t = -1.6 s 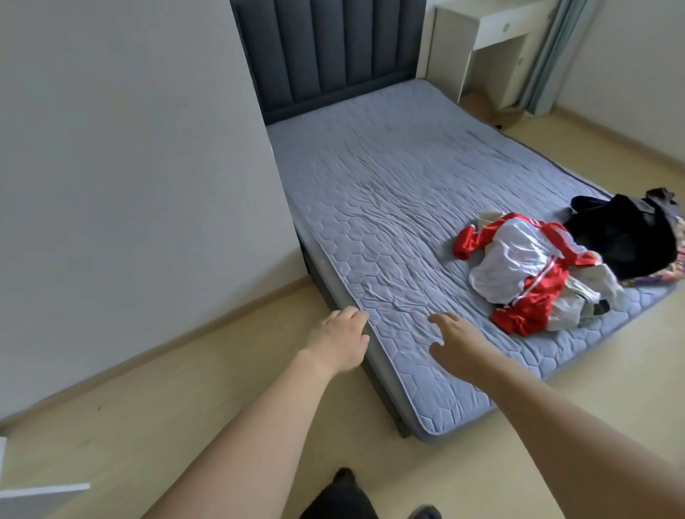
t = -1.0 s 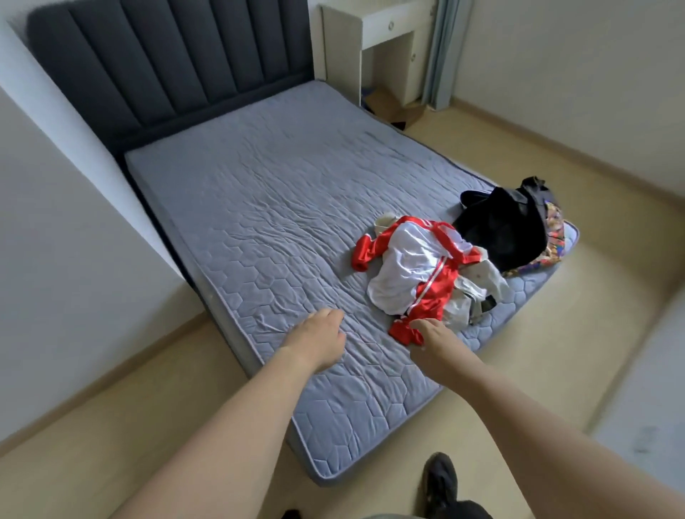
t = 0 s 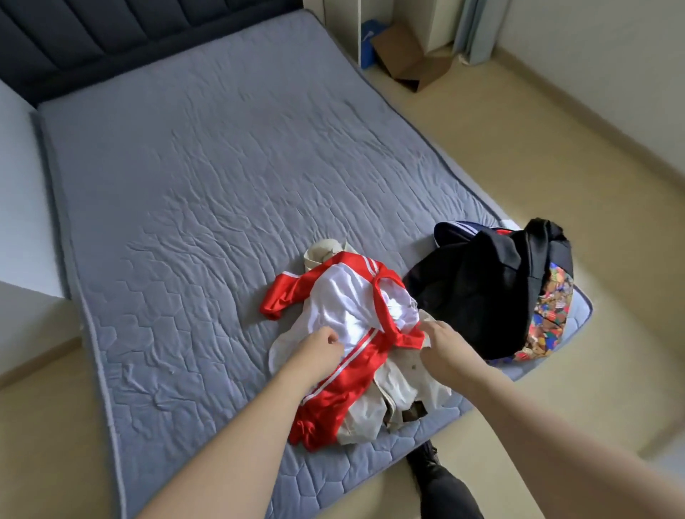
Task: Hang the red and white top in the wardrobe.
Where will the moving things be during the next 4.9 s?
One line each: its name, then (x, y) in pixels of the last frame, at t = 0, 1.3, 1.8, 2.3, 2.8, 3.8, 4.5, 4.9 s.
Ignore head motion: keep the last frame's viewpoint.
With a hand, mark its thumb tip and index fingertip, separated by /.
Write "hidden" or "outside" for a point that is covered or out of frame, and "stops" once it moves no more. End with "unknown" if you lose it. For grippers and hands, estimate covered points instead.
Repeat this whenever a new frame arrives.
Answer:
red and white jacket: (345, 326) (283, 367) outside outside outside hidden hidden hidden
left hand: (337, 343)/(338, 349) (220, 327)/(240, 316) unknown
right hand: (424, 346)/(420, 336) (287, 323)/(294, 311) outside unknown

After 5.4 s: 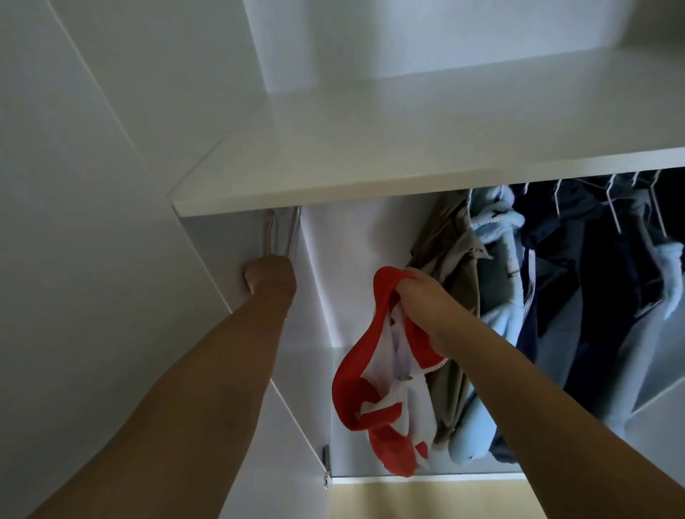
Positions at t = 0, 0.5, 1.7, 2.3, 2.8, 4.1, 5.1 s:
red and white jacket: (390, 375) (388, 390) (463, 452) (466, 462) (481, 465) (469, 506) (475, 509)
white wire hanger: hidden (293, 270) outside hidden outside outside (390, 326)
left hand: (277, 276)/(277, 274) (281, 244)/(290, 257) outside unknown
right hand: (396, 288)/(385, 285) (395, 287)/(387, 285) (427, 315)/(425, 305) (441, 278)/(446, 290) (437, 284)/(431, 297) (434, 303)/(433, 318) (484, 252)/(452, 281)

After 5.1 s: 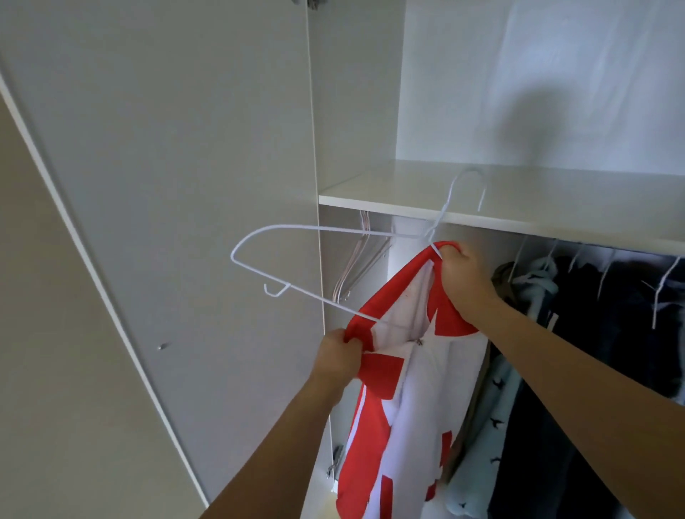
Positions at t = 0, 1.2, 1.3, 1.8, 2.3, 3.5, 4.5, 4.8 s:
red and white jacket: (401, 380) (356, 412) (353, 411) (354, 426) (341, 414) (440, 413) (481, 425) (486, 421)
white wire hanger: (391, 268) (375, 311) (376, 309) (377, 327) (358, 346) (456, 311) (494, 319) (474, 286)
left hand: (352, 348)/(366, 348) (276, 305)/(278, 304) (272, 299)/(275, 297) (265, 284)/(272, 280) (297, 281)/(295, 276) (371, 254)/(369, 258) (408, 288)/(419, 279) (393, 284)/(389, 300)
right hand: (446, 243)/(431, 259) (413, 330)/(394, 328) (410, 327)/(390, 322) (399, 347)/(365, 325) (393, 397)/(372, 329) (487, 342)/(453, 318) (467, 311)/(457, 307) (445, 270)/(437, 275)

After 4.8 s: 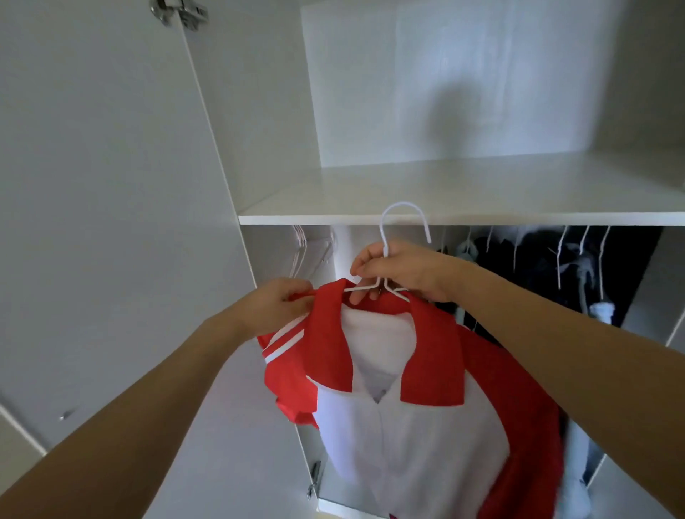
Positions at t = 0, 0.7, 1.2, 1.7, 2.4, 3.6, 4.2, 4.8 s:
red and white jacket: (412, 412) (260, 443) (311, 407) (382, 353) (410, 355) (410, 330) stops
white wire hanger: (382, 285) (283, 299) (332, 284) (380, 258) (421, 253) (431, 254) (431, 254) hidden
left hand: (315, 295)/(312, 312) (202, 360)/(216, 372) (302, 326)/(306, 328) (370, 286)/(372, 292) (420, 281)/(419, 285) (471, 352)/(472, 331) outside unknown
right hand: (356, 274)/(351, 279) (276, 265)/(277, 293) (375, 292)/(374, 283) (428, 287)/(424, 281) (446, 279)/(447, 263) (545, 389)/(551, 365) outside unknown

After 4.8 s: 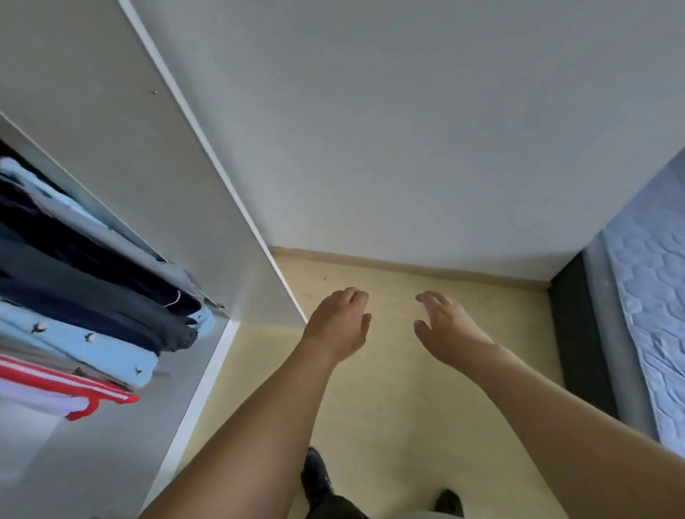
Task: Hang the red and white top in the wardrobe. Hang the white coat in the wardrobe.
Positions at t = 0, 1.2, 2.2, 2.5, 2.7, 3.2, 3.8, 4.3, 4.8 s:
left hand: (368, 310)/(364, 297) outside outside outside outside outside outside outside outside
right hand: (417, 317)/(418, 292) outside outside outside outside outside outside outside outside

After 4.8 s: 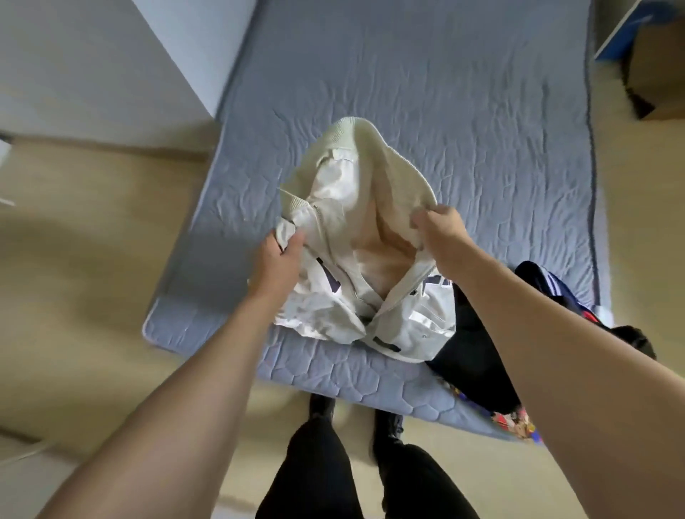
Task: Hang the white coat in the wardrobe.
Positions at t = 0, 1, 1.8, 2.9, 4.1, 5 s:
white coat with dark lettering: (364, 257) outside outside outside outside outside
left hand: (300, 230)/(298, 246) outside outside outside outside outside
right hand: (414, 223)/(414, 226) outside outside outside outside outside

